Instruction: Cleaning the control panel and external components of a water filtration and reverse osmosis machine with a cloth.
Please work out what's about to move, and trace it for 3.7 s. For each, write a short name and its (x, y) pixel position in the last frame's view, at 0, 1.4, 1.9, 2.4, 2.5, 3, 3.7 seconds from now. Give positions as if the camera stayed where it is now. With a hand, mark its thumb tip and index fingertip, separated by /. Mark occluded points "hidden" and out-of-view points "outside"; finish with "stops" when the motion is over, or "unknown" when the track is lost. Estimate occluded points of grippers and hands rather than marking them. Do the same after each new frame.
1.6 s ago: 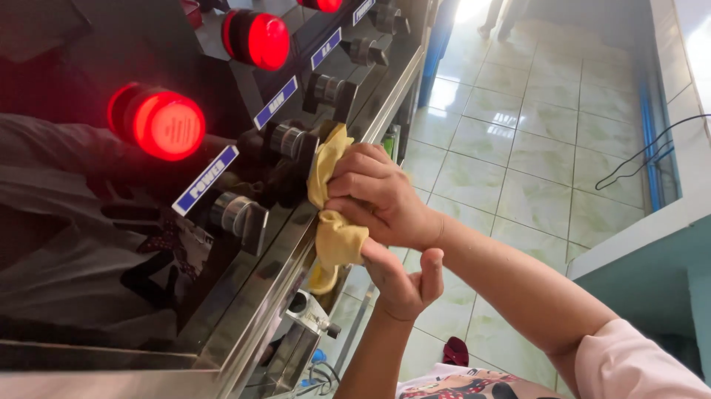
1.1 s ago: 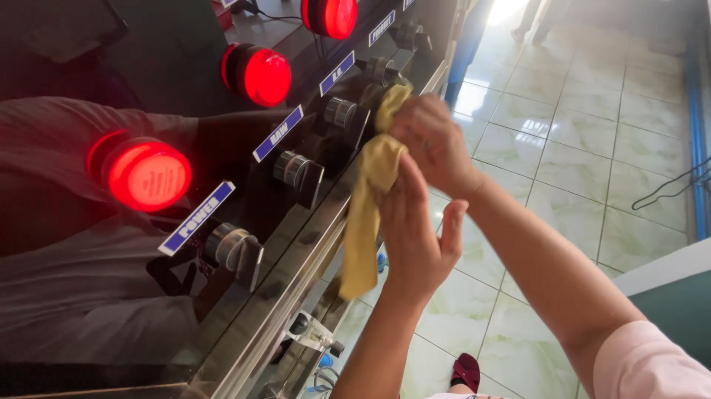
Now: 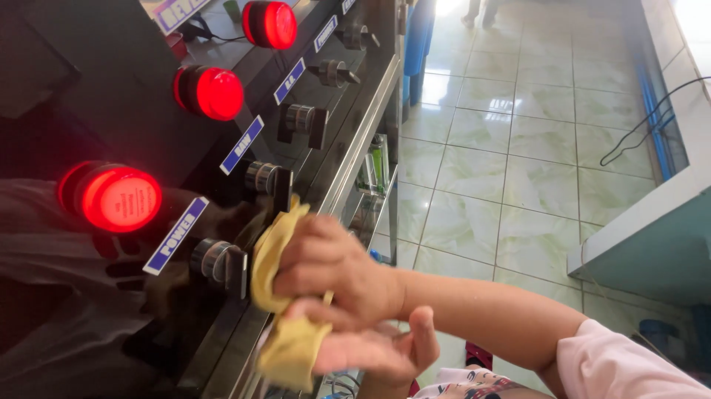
yellow cleaning cloth: (280, 294) (336, 160) (223, 360) (291, 271) (314, 239) (320, 208) outside
left hand: (423, 303)/(309, 336) (446, 198)/(359, 173) (394, 344)/(292, 321) (418, 289)/(317, 259) (426, 245)/(333, 206) (444, 257)/(347, 211) outside
right hand: (291, 312)/(282, 292) (343, 176)/(343, 159) outside/(230, 377) (304, 276)/(293, 243) (323, 223)/(315, 196) (324, 201)/(326, 188) outside

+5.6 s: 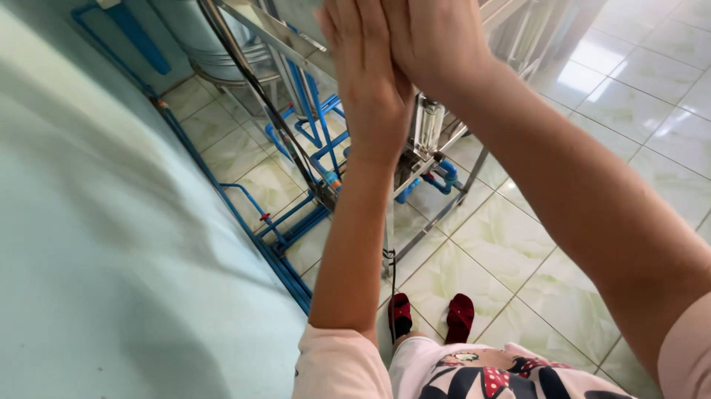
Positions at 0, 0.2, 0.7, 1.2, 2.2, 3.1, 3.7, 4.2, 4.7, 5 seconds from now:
yellow cleaning cloth: hidden (401, 41) (404, 146) (316, 38) (374, 188) (409, 105) (399, 193) (411, 121) (402, 151) (402, 188)
left hand: (399, 33)/outside (398, 117)/(365, 88) (407, 176)/(391, 152) (403, 138)/(383, 116) (410, 198)/(388, 188) (404, 138)/(410, 127) (391, 206)/(394, 196) (393, 128)/(373, 111) (394, 181)/(401, 164) (398, 218)/(403, 198)

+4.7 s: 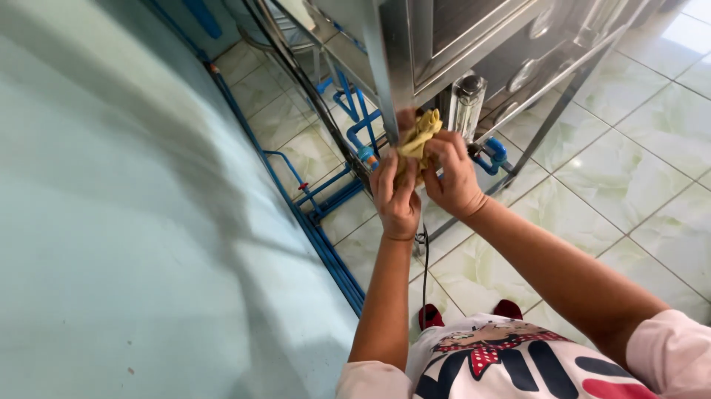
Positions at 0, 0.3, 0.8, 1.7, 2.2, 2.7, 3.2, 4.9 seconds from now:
yellow cleaning cloth: (417, 142) (420, 177) (516, 119) (570, 81) (482, 161) (545, 98) (634, 24) outside
left hand: (406, 174)/(413, 157) (414, 207)/(421, 188) (509, 181)/(513, 158) (564, 137)/(552, 121) (482, 208)/(461, 197) (567, 129)/(555, 97) (636, 62)/(638, 22) outside
right hand: (431, 159)/(428, 145) (429, 192)/(428, 177) (525, 134)/(521, 123) (579, 88)/(573, 72) (500, 151)/(485, 137) (558, 111)/(539, 97) (648, 42)/(634, 29) unknown

